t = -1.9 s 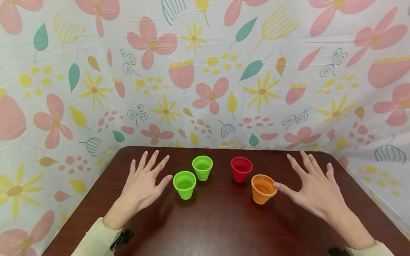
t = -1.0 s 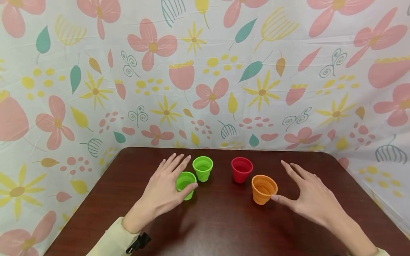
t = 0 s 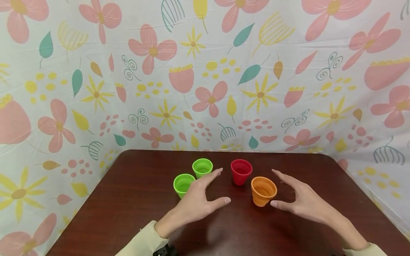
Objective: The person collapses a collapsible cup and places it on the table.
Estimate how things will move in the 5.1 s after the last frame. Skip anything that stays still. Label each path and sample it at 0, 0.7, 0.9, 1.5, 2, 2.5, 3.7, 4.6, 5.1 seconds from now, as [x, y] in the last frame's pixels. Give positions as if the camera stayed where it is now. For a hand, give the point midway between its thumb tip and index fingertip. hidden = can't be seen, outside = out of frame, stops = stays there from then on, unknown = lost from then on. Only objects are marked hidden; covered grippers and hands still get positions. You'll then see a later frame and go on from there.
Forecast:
orange collapsible cup: [263, 191] [263, 191] [263, 191] [264, 191] [263, 191] [260, 192] [254, 193] [243, 191] [238, 191]
left hand: [234, 183] [250, 193] [254, 193] [262, 189] [264, 189] [261, 189] [256, 189] [244, 186] [237, 185]
right hand: [278, 185] [274, 187] [273, 188] [274, 188] [273, 187] [270, 189] [265, 189] [254, 188] [248, 187]

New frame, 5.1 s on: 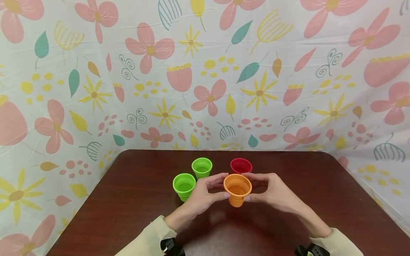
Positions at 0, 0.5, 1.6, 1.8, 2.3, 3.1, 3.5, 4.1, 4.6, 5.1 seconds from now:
right hand: [248, 186] [247, 186] [246, 185] [246, 185] [247, 184] [246, 187] [246, 184] [245, 179] stops

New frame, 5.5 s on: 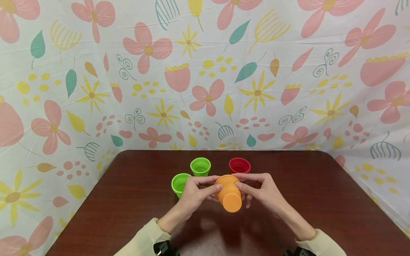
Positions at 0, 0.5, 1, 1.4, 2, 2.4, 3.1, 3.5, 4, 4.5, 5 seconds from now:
orange collapsible cup: [229, 193] [229, 192] [231, 195] [231, 197] [229, 192] [227, 190] [227, 188] [229, 187] [229, 186] [226, 184] [228, 182]

